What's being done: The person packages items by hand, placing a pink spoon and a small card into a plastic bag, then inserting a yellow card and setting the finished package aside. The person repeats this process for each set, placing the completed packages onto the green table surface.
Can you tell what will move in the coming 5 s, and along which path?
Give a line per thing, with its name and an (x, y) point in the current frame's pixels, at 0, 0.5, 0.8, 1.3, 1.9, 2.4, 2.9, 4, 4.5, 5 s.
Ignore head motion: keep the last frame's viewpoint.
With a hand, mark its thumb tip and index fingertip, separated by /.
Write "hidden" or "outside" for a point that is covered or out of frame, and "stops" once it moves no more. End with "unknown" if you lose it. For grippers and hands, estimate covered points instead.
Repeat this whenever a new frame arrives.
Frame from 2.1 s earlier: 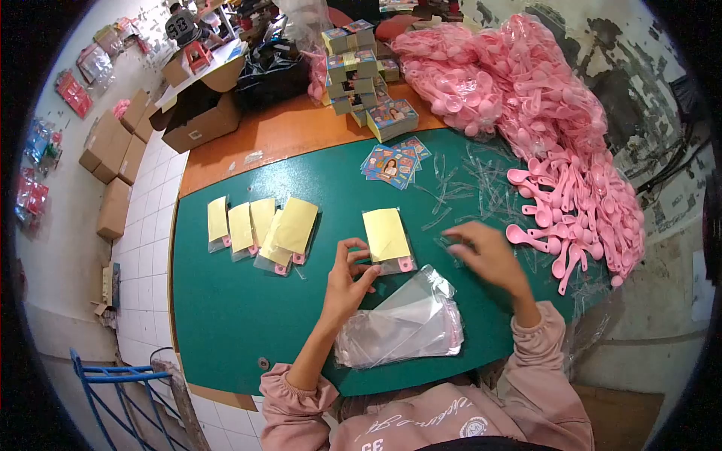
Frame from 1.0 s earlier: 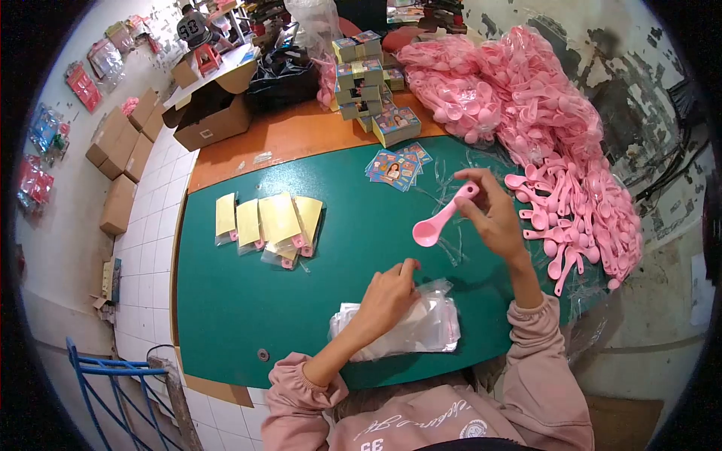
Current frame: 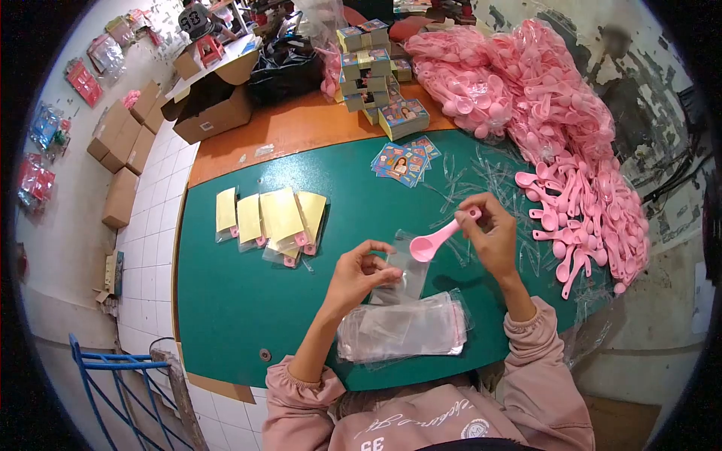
pink plastic spoon: (442, 236) (431, 250) (408, 277) (367, 292) (368, 292) (383, 304) (382, 307) (397, 280) (421, 229) (416, 240)
clear plastic bag: (400, 268) (403, 266) (404, 270) (377, 270) (377, 274) (395, 289) (404, 291) (403, 275) (430, 225) (402, 232)
picture card with yellow back: (400, 165) (400, 165) (400, 165) (400, 165) (420, 195) (445, 256) (447, 269) (408, 269) (425, 222) (400, 220)
left hand: (395, 269)/(391, 251) (401, 279)/(401, 254) (407, 264)/(411, 248) (366, 239)/(390, 243) (373, 240)/(394, 240) (410, 259)/(419, 270) (414, 274)/(420, 271) (381, 287)/(384, 256) (377, 254)/(359, 225) (392, 273)/(388, 246)
right hand: (456, 218)/(459, 211) (447, 227)/(450, 215) (421, 246)/(419, 239) (400, 197)/(393, 191) (439, 184)/(427, 172) (458, 242)/(431, 236) (459, 256)/(436, 248) (431, 266)/(437, 259) (433, 234)/(434, 226) (413, 292)/(411, 275)

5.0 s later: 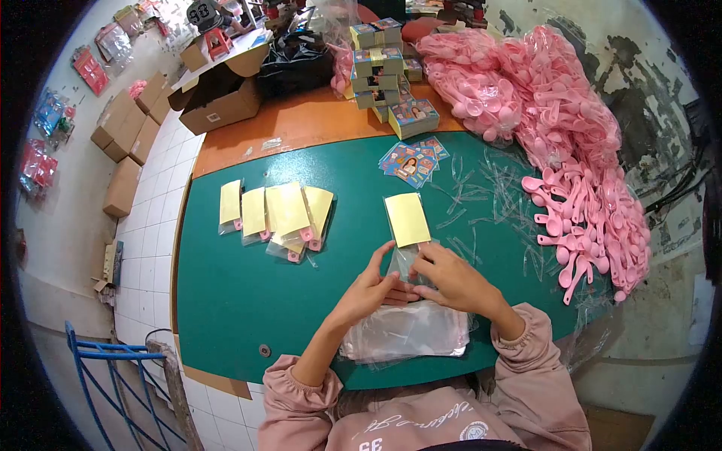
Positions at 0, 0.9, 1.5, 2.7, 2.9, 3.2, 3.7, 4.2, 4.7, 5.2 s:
pink plastic spoon: (424, 239) (413, 256) (422, 253) (422, 259) (421, 259) (294, 195) (282, 163) stops
clear plastic bag: (410, 231) (405, 236) (410, 232) (403, 236) (404, 237) (278, 187) (264, 170) stops
picture card with yellow back: (407, 219) (404, 226) (409, 224) (401, 229) (401, 231) (274, 184) (259, 171) stops
pink plastic spoon: hidden hidden (538, 185) (538, 185) (538, 185) (533, 185) (516, 174) (439, 271) (455, 232) (446, 260)
clear plastic bag: (408, 268) (408, 268) (389, 262) (389, 268) (389, 268) (389, 268) (394, 276) (405, 282) (412, 283) (394, 266)
left hand: (397, 272)/(394, 245) (391, 268)/(398, 255) (382, 263)/(384, 248) (397, 267)/(392, 253) (393, 268)/(387, 234) (289, 229)/(270, 205) (385, 256)/(386, 240) (403, 270)/(398, 255) (410, 276)/(404, 264) (378, 249)/(375, 243)
right hand: (419, 292)/(418, 275) (501, 196)/(505, 182) (429, 267)/(429, 257) (426, 251)/(426, 240) (427, 255)/(423, 237) (529, 186)/(524, 174) (514, 190)/(512, 187) (452, 268)/(447, 262) (475, 216)/(468, 208) (453, 245)/(456, 230)

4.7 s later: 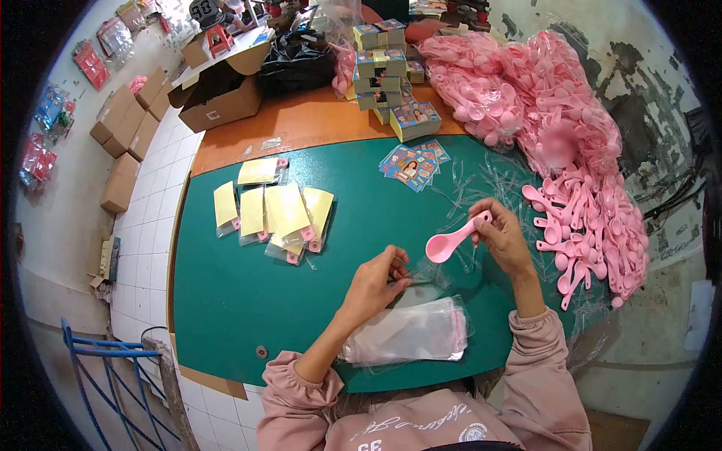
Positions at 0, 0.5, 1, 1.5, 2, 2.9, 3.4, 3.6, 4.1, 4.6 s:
pink plastic spoon: (456, 237) (446, 265) (447, 265) (442, 247) (432, 265) (392, 309) stops
clear plastic bag: (412, 288) (394, 271) (392, 263) (411, 274) (415, 283) (404, 284) (396, 276) (397, 278) (401, 289) (407, 292)
picture card with yellow back: hidden hidden hidden (413, 166) (413, 166) (413, 166) (414, 162) (425, 170) (432, 239) (440, 260)
left hand: (409, 280)/(404, 268) (378, 252)/(374, 246) (378, 253)/(375, 251) (404, 265)/(401, 252) (413, 273)/(421, 265) (398, 252)/(417, 260) (393, 253)/(410, 256) (398, 253)/(414, 255) (398, 253)/(413, 258) (410, 262)/(419, 270)
right hand: (476, 221)/(469, 213) (453, 250)/(456, 234) (454, 248)/(459, 234) (457, 236)/(477, 218) (441, 248)/(456, 230) (445, 202)/(440, 204) (432, 168)/(434, 160) (449, 160)/(446, 151) (463, 217)/(440, 210) (458, 236)/(438, 232)

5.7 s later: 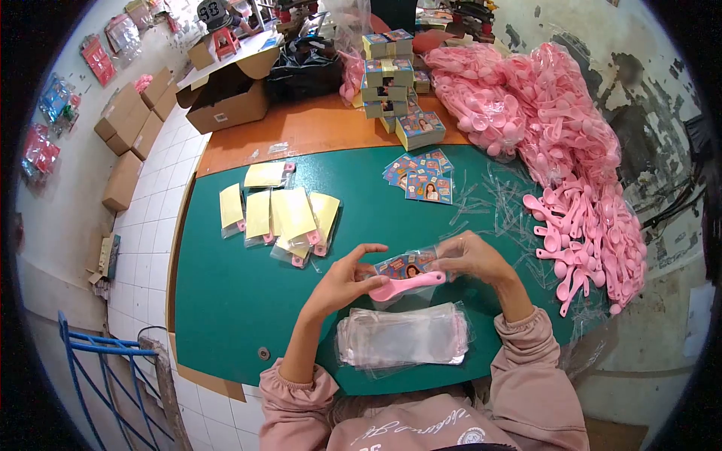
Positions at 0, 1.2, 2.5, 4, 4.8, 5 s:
pink plastic spoon: (406, 284) (413, 253) (418, 269) (422, 267) (301, 208) (276, 201)
clear plastic bag: (413, 276) (398, 235) (401, 251) (404, 245) (280, 207) (258, 203)
picture card with yellow back: (408, 268) (396, 226) (400, 242) (401, 239) (273, 201) (253, 202)
left hand: (385, 281)/(382, 250) (385, 277)/(383, 248) (395, 281)/(391, 273) (399, 269)/(387, 258) (295, 236)/(276, 209) (392, 280)/(383, 261)
right hand: (435, 269)/(436, 269) (397, 295)/(400, 284) (427, 277)/(428, 273) (427, 260)/(427, 248) (538, 224)/(536, 214) (548, 210)/(544, 206)

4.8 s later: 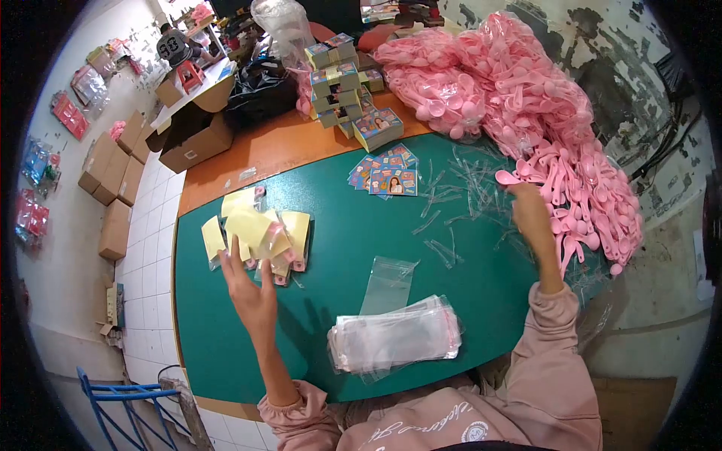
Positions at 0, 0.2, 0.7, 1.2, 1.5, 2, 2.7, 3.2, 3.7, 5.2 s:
pink plastic spoon: (274, 229) (249, 227) stops
clear plastic bag: (255, 231) (234, 232) stops
picture card with yellow back: (248, 227) (230, 231) stops
pink plastic spoon: (513, 180) (515, 181) (414, 253) (409, 247) (405, 256) (403, 263) (365, 302) (351, 302) (352, 299) (389, 298)
clear plastic bag: (387, 288) (387, 288) (379, 296) (383, 284) (385, 289) (390, 289) (364, 287) (354, 273) (363, 282) (386, 290)
picture card with yellow back: (393, 182) (393, 182) (393, 182) (393, 182) (393, 182) (393, 182) (393, 182) (396, 181) (406, 221) (391, 282)
left hand: (266, 258)/(244, 236) (370, 283)/(358, 266) (379, 285)/(380, 272) (379, 284)/(369, 250) (385, 286)/(379, 257) (386, 284)/(384, 262) (366, 269)/(387, 273) (348, 258)/(369, 254) (361, 255)/(380, 255) (376, 299)/(375, 274)
right hand: (514, 198)/(510, 189) (523, 182)/(519, 179) (441, 258)/(420, 239) (430, 234)/(430, 217) (426, 241)/(422, 219) (423, 248)/(414, 226) (390, 275)/(387, 256) (409, 175)/(406, 165) (422, 197)/(409, 190) (414, 277)/(414, 274)

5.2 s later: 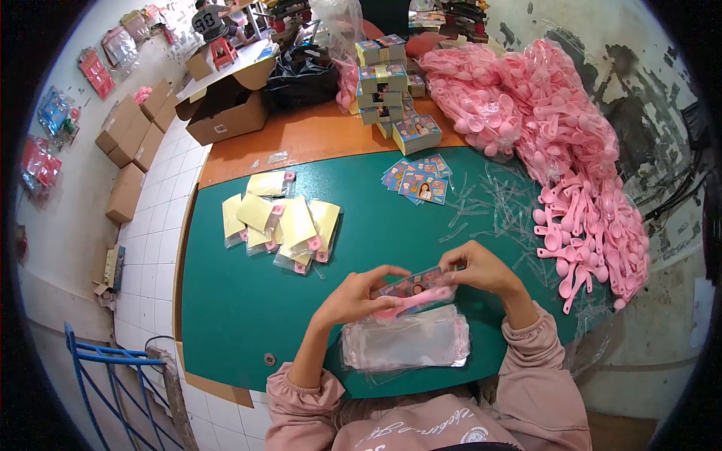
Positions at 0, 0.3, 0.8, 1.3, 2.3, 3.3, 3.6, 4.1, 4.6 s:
pink plastic spoon: (414, 301) (404, 277) (402, 277) (409, 289) (401, 263) (396, 269) (404, 271) stops
clear plastic bag: (415, 292) (414, 270) (412, 270) (419, 284) (390, 246) (385, 251) (391, 252) (387, 249) (387, 257)
picture card with yellow back: (415, 285) (406, 267) (404, 267) (410, 279) (389, 233) (384, 239) (389, 242) (385, 245) (385, 246)
left hand: (400, 300)/(401, 275) (384, 283)/(385, 263) (383, 284)/(383, 266) (390, 291)/(391, 272) (369, 277)/(366, 261) (373, 280)/(380, 270) (381, 286)/(389, 276) (381, 290)/(387, 271) (385, 286)/(395, 280)
right hand: (440, 283)/(439, 280) (457, 248)/(448, 251) (468, 252)/(454, 242) (443, 276)/(435, 270) (404, 295)/(400, 282) (504, 223)/(510, 218) (424, 294)/(425, 281) (389, 307)/(389, 299) (534, 217)/(533, 211)

